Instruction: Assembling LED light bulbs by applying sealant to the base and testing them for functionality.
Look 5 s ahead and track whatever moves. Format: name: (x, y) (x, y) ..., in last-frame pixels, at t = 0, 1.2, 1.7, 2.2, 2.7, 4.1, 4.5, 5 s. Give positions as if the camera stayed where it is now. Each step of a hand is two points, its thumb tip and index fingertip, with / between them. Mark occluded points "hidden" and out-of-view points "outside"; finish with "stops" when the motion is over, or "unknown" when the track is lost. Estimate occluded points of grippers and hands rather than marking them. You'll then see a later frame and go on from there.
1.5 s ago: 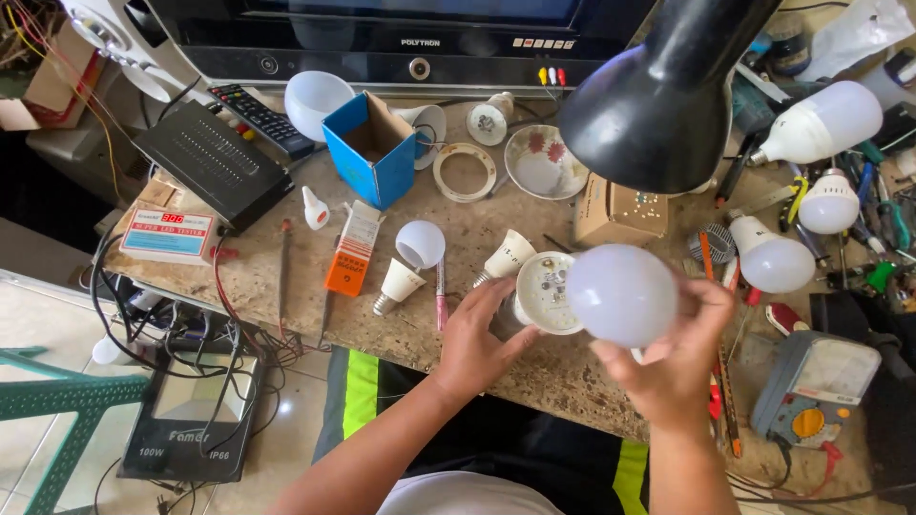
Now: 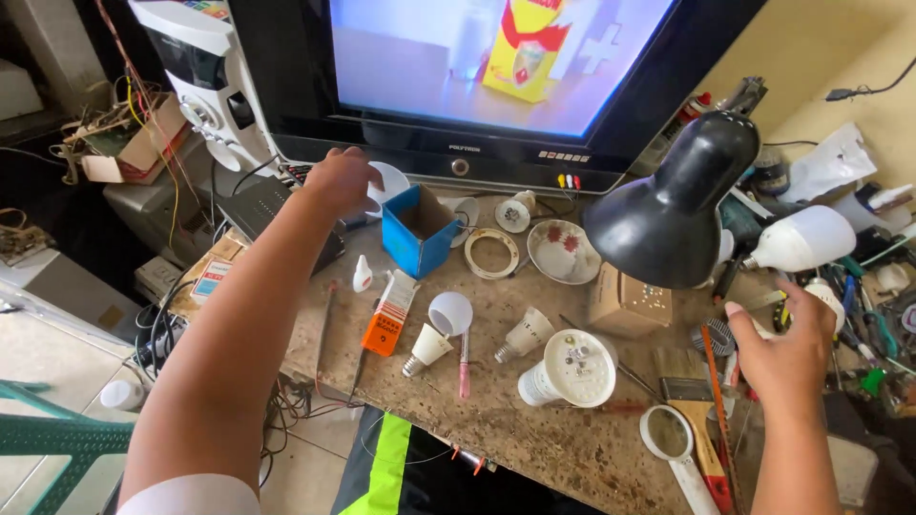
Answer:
large frosted bulb dome: (384, 187) (710, 461) (697, 476) (724, 434) (606, 356) (650, 365) (645, 353) (607, 363)
white LED bulb body marked 2-25: (568, 370) (568, 370) (568, 370) (568, 370) (559, 360) (599, 370) (597, 362) (562, 369)
left hand: (376, 209)/(383, 189) (601, 433)/(554, 321) outside/(660, 458) (579, 450)/(535, 399) (601, 408)/(564, 316) (628, 417)/(617, 323) (627, 404)/(610, 315) (582, 400)/(551, 318)
right hand: (737, 307)/(779, 281) (798, 500)/(696, 396) outside/(728, 449) (678, 464)/(781, 420) (583, 398)/(621, 315) (647, 406)/(657, 321) (636, 376)/(657, 312) (586, 414)/(624, 321)

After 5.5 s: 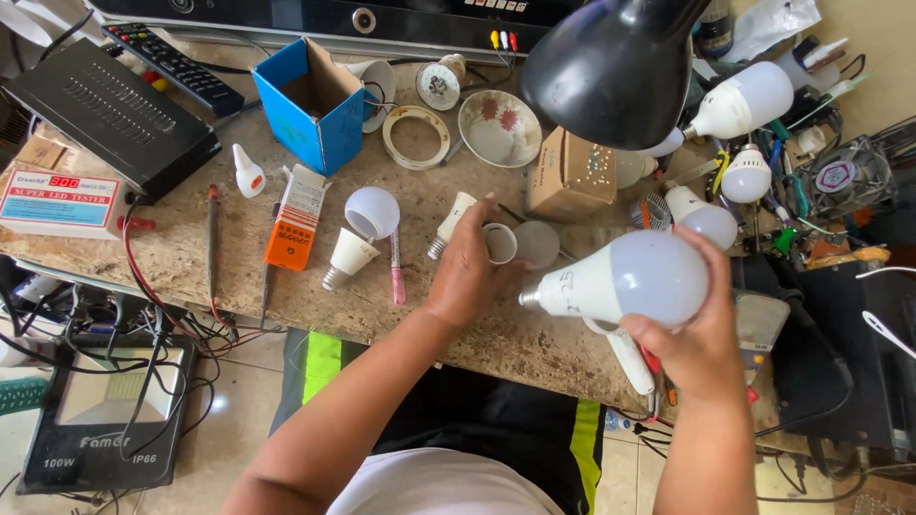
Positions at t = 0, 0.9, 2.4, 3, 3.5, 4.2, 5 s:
large frosted bulb dome: (658, 279) (558, 324) (539, 311) stops
white LED bulb body marked 2-25: (575, 289) (492, 314) (476, 303) stops
small white glue bottle: (249, 176) (249, 176) (249, 176) (249, 176) (253, 177) (468, 426) (459, 396)
small white glue cap: (239, 153) (239, 153) (239, 153) (239, 153) (322, 247) (457, 399) (438, 374)
left hand: (531, 266)/(488, 195) (414, 336)/(407, 322) (459, 304)/(446, 293) (421, 307)/(406, 291) (249, 148)/(242, 142) (465, 406)/(493, 399) (444, 373)/(465, 381)
right hand: (633, 325)/(681, 235) (534, 354)/(578, 303) (603, 349)/(612, 337) (590, 345)/(594, 340) (594, 342)/(596, 336) (476, 444)/(442, 442) (458, 416)/(439, 422)

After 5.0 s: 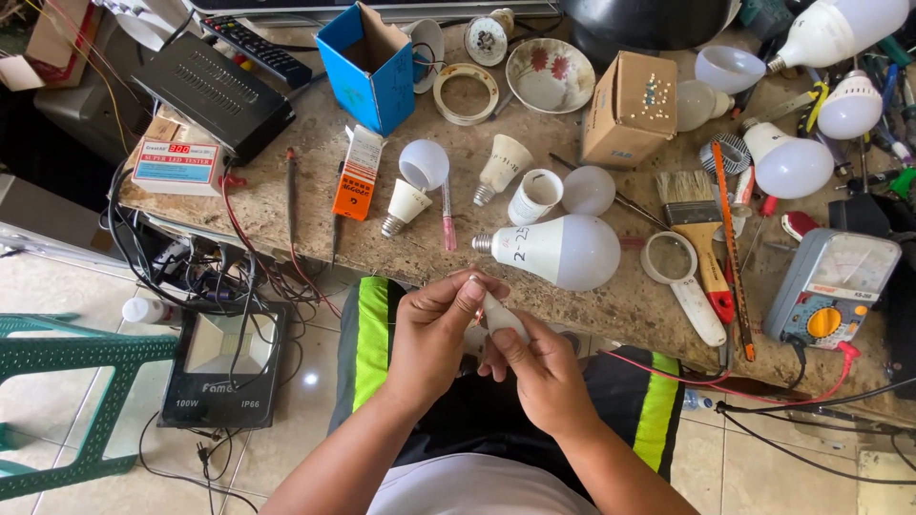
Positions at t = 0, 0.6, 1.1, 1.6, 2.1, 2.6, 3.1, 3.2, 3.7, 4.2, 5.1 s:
white LED bulb body marked 2-25: (524, 248) (524, 248) (524, 248) (550, 261) (554, 261) (555, 265) (555, 265) (554, 264) (550, 265) (549, 265) (553, 255)
small white glue bottle: (502, 320) (560, 331) (662, 286) (650, 267) (641, 267) (644, 271) (645, 272) (645, 274) (649, 282) (644, 282) (654, 289)
small white glue cap: (477, 286) (307, 128) (304, 145) stops
left hand: (483, 285)/(504, 299) (294, 120)/(298, 111) (492, 246)/(479, 214) (546, 291)/(531, 246) (550, 290)/(534, 249) (551, 293)/(538, 254) (550, 292)/(538, 254) (549, 292)/(536, 253) (552, 292)/(525, 253) (553, 289)/(524, 254) (548, 279)/(525, 240)
right hand: (499, 333)/(483, 342) (548, 347)/(551, 321) (648, 296)/(650, 275) (641, 278)/(650, 263) (628, 274)/(640, 260) (635, 275)/(641, 264) (635, 276)/(640, 265) (633, 277)/(640, 266) (637, 284)/(644, 273) (632, 283)/(639, 274) (645, 292)/(653, 279)

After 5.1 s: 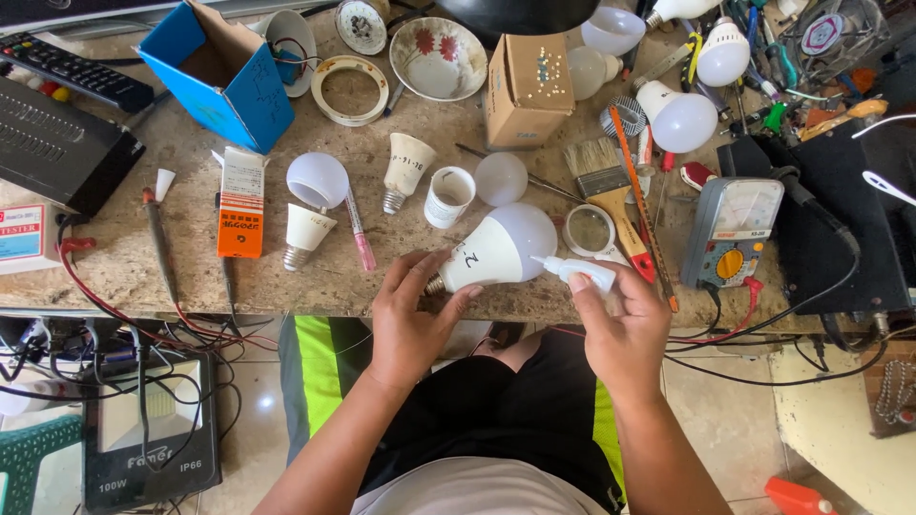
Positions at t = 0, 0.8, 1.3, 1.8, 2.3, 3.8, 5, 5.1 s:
large frosted bulb dome: (527, 237) (542, 254) (528, 265) (528, 263) (527, 261) (520, 253) (512, 246) (512, 246)
white LED bulb body marked 2-25: (478, 259) (500, 264) (476, 277) (477, 275) (477, 272) (468, 270) stops
small white glue bottle: (582, 273) (596, 283) (586, 300) (578, 300) (577, 296) (574, 294) (564, 281) (564, 281)
left hand: (478, 288)/(446, 251) (493, 286)/(464, 246) (447, 276)/(430, 276) (446, 274)/(420, 283) (447, 271)/(422, 283) (424, 255)/(428, 303) (424, 260)/(416, 302) (424, 260)/(417, 301)
right hand: (574, 282)/(580, 267) (583, 294)/(589, 277) (577, 308)/(582, 294) (568, 308)/(573, 295) (564, 305)/(569, 292) (567, 303)/(567, 295) (556, 290)/(559, 281) (556, 290)/(556, 281)

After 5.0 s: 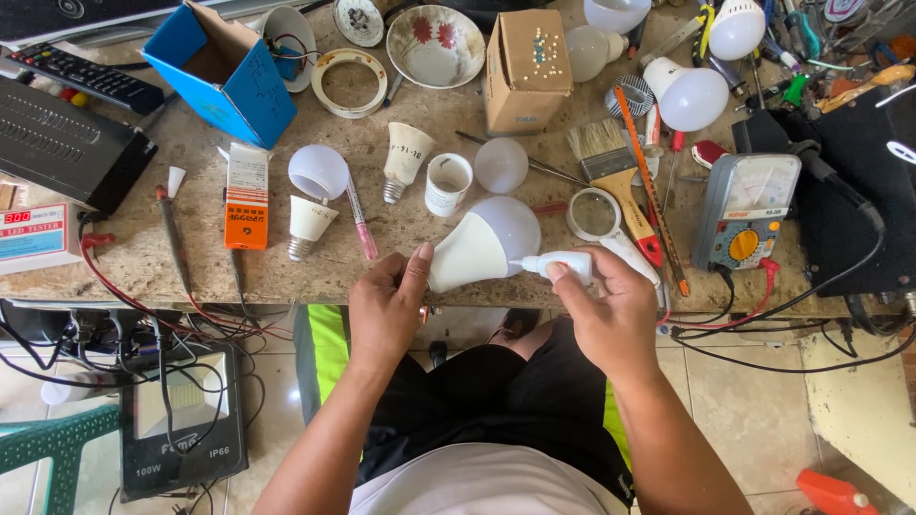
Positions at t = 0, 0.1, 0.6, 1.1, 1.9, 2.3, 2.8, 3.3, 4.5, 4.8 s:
large frosted bulb dome: (511, 232) (511, 231) (511, 234) (523, 247) (534, 250) (535, 251) (527, 240) stops
white LED bulb body marked 2-25: (462, 255) (462, 254) (462, 254) (472, 255) (482, 259) (482, 258) (470, 254) stops
small white glue bottle: (561, 265) (561, 264) (575, 269) (574, 281) (567, 283) (573, 284) (614, 290) (608, 282) (516, 294) (512, 306)
small white glue cap: (175, 180) (175, 180) (175, 180) (175, 180) (175, 180) (175, 180) (175, 180) (175, 180) (342, 237) (393, 255)
left hand: (423, 248)/(417, 290) (423, 248)/(417, 289) (415, 240)/(419, 289) (428, 219)/(421, 287) (441, 223)/(427, 295) (430, 218)/(424, 295) (405, 225)/(426, 296) (430, 247)/(428, 299) (198, 198)/(176, 164) (381, 259)/(383, 245)
right hand: (552, 274)/(556, 265) (552, 274)/(554, 265) (564, 281)/(566, 271) (566, 292)/(568, 275) (561, 295)/(560, 279) (566, 294)/(565, 282) (612, 299)/(613, 288) (603, 298)/(598, 286) (510, 309)/(512, 294) (512, 330)/(505, 312)

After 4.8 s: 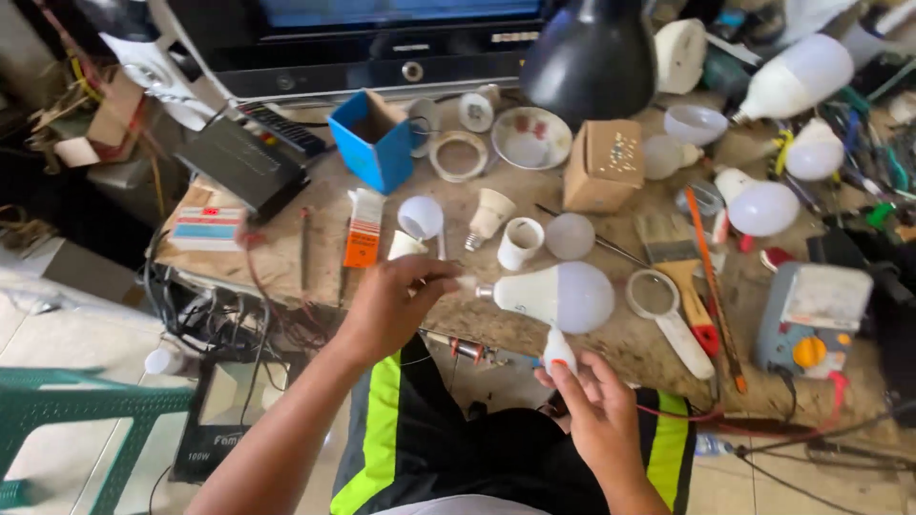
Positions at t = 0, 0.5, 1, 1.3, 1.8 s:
small white glue bottle: (558, 352) (561, 364) (579, 375) (569, 408) (672, 266)
small white glue cap: (467, 283) (538, 329) (558, 356) (554, 385) (682, 245)
left hand: (457, 283)/(460, 274) (527, 328)/(531, 319) (542, 345)/(552, 350) (546, 372)/(560, 378) (467, 308)/(477, 282)
right hand: (555, 372)/(551, 357) (561, 385)/(557, 363) (576, 394)/(575, 365) (574, 414)/(546, 396) (650, 282)/(672, 271)

